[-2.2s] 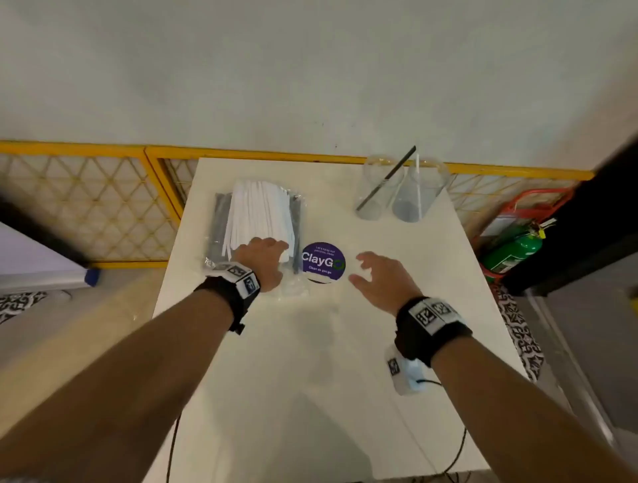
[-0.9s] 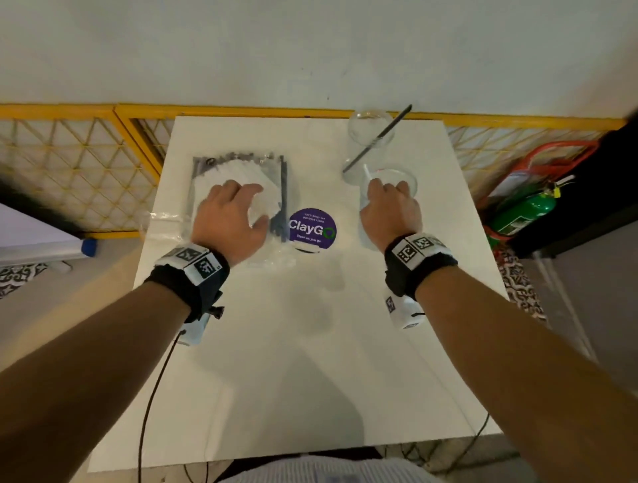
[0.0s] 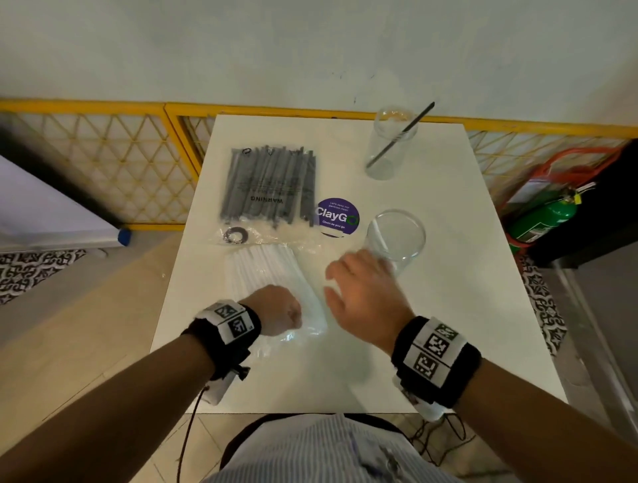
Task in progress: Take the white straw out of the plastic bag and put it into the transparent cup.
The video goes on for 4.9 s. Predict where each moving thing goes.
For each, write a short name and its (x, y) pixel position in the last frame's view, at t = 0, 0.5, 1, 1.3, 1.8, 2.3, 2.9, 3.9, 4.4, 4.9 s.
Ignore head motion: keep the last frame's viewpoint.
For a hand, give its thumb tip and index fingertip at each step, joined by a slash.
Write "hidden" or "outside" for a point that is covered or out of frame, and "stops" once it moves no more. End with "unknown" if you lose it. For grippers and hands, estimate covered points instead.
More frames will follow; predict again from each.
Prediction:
clear plastic bag of white straws: (271, 289) (264, 264) (277, 261) (282, 259) (281, 271) (292, 252) (282, 268) (319, 248) (322, 254) (315, 255)
left hand: (299, 320)/(293, 328) (316, 306)/(314, 277) (299, 216)/(283, 215) (273, 186)/(280, 208) (250, 189)/(256, 200) (268, 202)/(262, 180) (280, 214)/(253, 165) (313, 214)/(308, 216) (314, 220)/(293, 227) (308, 210)/(318, 197)
right hand: (328, 289)/(334, 277) (315, 288)/(310, 290) (302, 202)/(305, 220) (308, 184)/(328, 161) (308, 218)/(315, 216) (300, 205)/(305, 211) (325, 196)/(315, 212) (323, 210)/(326, 205) (330, 196)/(330, 211) (328, 211)/(326, 216)

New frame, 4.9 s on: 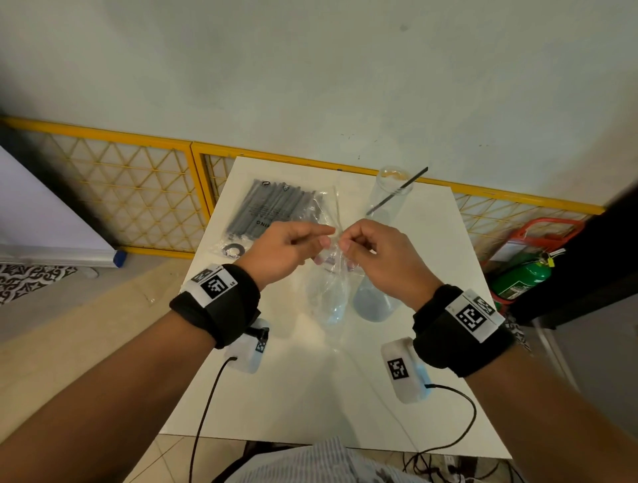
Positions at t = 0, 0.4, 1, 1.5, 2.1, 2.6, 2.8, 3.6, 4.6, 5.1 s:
clear plastic bag of white straws: (329, 279) (334, 286) (338, 290) (346, 269) (339, 292) (338, 294) (331, 289) (333, 289) (309, 295) (310, 309)
left hand: (327, 241)/(336, 231) (314, 239)/(317, 240) (320, 260)/(316, 259) (304, 257)/(293, 261) (338, 232)/(334, 244) (324, 222)/(317, 245) (329, 222)/(311, 243) (325, 228)/(305, 248) (288, 229)/(286, 248) (316, 226)/(295, 243)
right hand: (344, 243)/(342, 247) (363, 247)/(357, 255) (344, 246)/(348, 255) (373, 223)/(377, 240) (339, 218)/(339, 235) (325, 225)/(343, 255) (337, 236)/(345, 249) (327, 236)/(340, 255) (311, 271)/(316, 256) (297, 272)/(306, 258)

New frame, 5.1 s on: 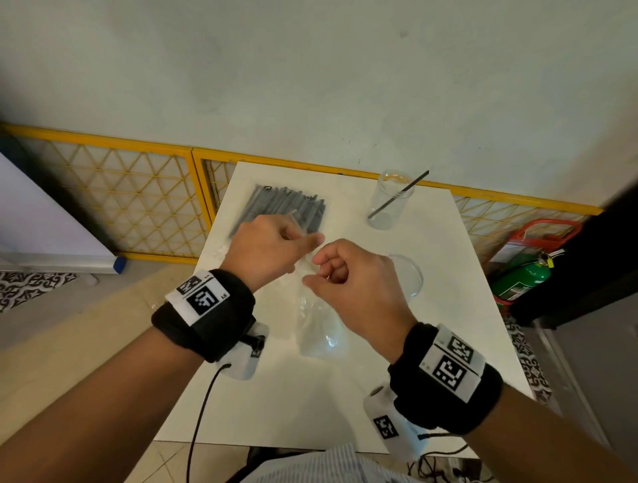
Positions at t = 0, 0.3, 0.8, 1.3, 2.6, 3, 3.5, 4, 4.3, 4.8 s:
clear plastic bag of white straws: (319, 314) (297, 302) (302, 301) (302, 301) (295, 291) (298, 281) (292, 280) (297, 324) (315, 305) (292, 321)
left hand: (323, 231)/(302, 248) (303, 244)/(304, 260) (309, 255)/(289, 255) (316, 238)/(300, 242) (293, 208)/(293, 213) (333, 228)/(307, 238) (291, 206)/(297, 218) (308, 286)/(297, 302) (319, 335)/(313, 341) (298, 278)/(304, 275)
right hand: (305, 277)/(315, 263) (345, 263)/(344, 236) (311, 251)/(327, 241) (323, 256)/(329, 257) (336, 277)/(332, 286) (344, 272)/(328, 263) (322, 300)/(326, 307) (303, 290)/(299, 298) (297, 310)/(302, 314) (307, 323)/(318, 313)

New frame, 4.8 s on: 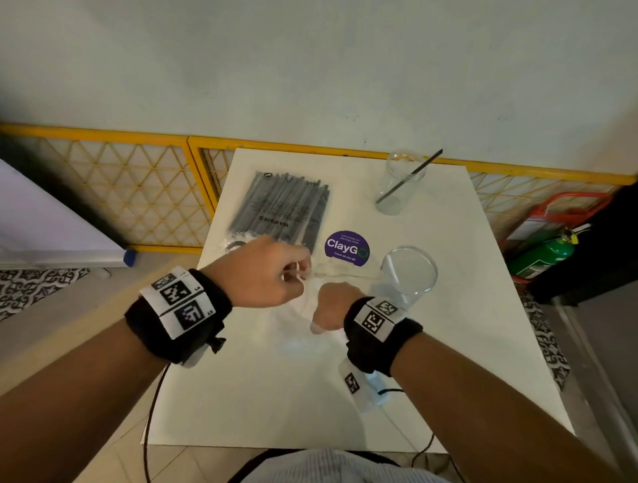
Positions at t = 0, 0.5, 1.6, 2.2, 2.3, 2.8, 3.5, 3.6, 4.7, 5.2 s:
clear plastic bag of white straws: (299, 317) (290, 300) (318, 372) (318, 372) (318, 372) (318, 372) (318, 372) (318, 372) (309, 315) (308, 309)
bunch of white straws: hidden (369, 313) (489, 193) (468, 213) (469, 220) (445, 261) (412, 273) stops
left hand: (298, 284)/(305, 281) (285, 267)/(300, 265) (489, 197)/(480, 177) (461, 216)/(447, 198) (465, 223)/(451, 204) (451, 268)/(432, 231) (369, 255)/(362, 248) (379, 306)/(349, 300) (342, 298)/(338, 284) (335, 268)/(342, 265)
right hand: (312, 326)/(323, 313) (394, 343)/(393, 328) (423, 248)/(461, 214) (422, 297)/(453, 260) (420, 297)/(453, 261) (411, 303)/(451, 260) (381, 269)/(398, 232) (385, 262)/(389, 241) (352, 324)/(338, 306) (335, 296)/(319, 288)

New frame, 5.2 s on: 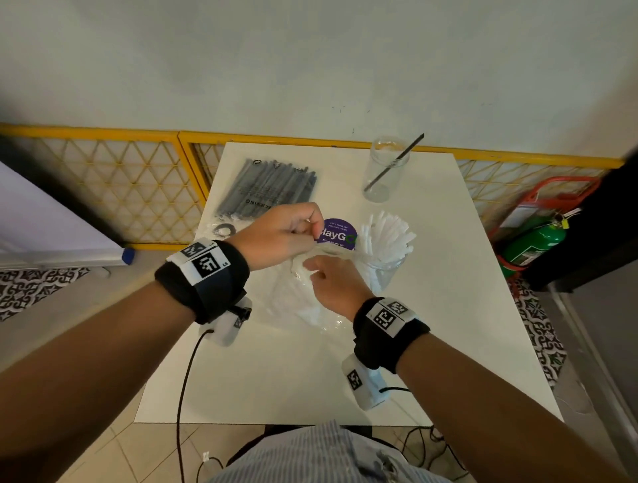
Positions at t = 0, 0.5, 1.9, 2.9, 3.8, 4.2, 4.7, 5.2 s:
clear plastic bag of white straws: (297, 294) (305, 317) (275, 356) stops
bunch of white straws: hidden hidden (354, 188) (313, 195) (343, 188) (373, 186) (366, 192) (376, 225)
left hand: (310, 242)/(317, 239) (328, 285)/(339, 279) (389, 203)/(368, 194) (339, 207)/(332, 197) (364, 202)/(357, 193) (393, 191)/(381, 182) (387, 198)/(375, 190) (393, 226)/(375, 209)
right hand: (317, 275)/(303, 268) (317, 316)/(304, 312) (334, 256)/(344, 236) (359, 261)/(401, 220) (369, 232)/(386, 212) (386, 232)/(388, 215) (394, 223)/(386, 214) (391, 226)/(387, 218)

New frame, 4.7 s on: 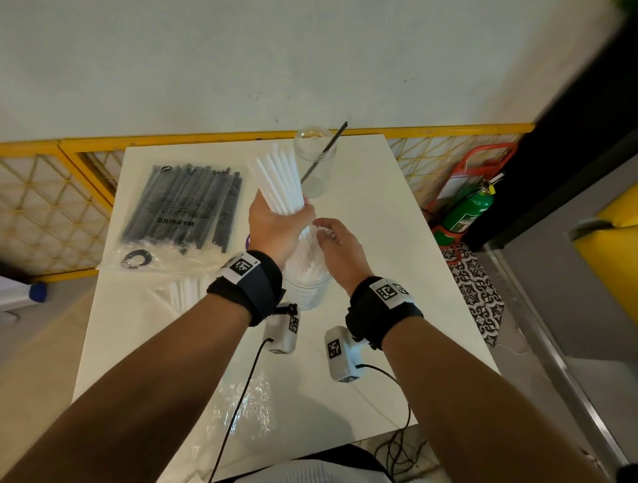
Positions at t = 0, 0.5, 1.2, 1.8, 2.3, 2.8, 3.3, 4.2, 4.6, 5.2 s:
clear plastic bag of white straws: (227, 383) (227, 383) (227, 383) (227, 383) (227, 383) (209, 329) (205, 321) (245, 352) (220, 335) (239, 350)
bunch of white straws: (286, 204) (302, 241) (305, 247) hidden hidden hidden hidden hidden hidden hidden
left hand: (310, 208)/(297, 199) (322, 238)/(299, 222) (324, 271)/(285, 215) (262, 288)/(262, 254) (237, 453)/(209, 420) (222, 404)/(225, 376) (214, 393)/(222, 380) (246, 314)/(249, 300) (282, 341)/(286, 329) (238, 326)/(242, 316)
right hand: (324, 232)/(315, 222) (321, 237)/(316, 227) (300, 229)/(318, 191) (281, 255)/(288, 224) (237, 322)/(234, 321) (252, 369)/(249, 361) (252, 385)/(258, 370) (228, 321)/(226, 301) unknown

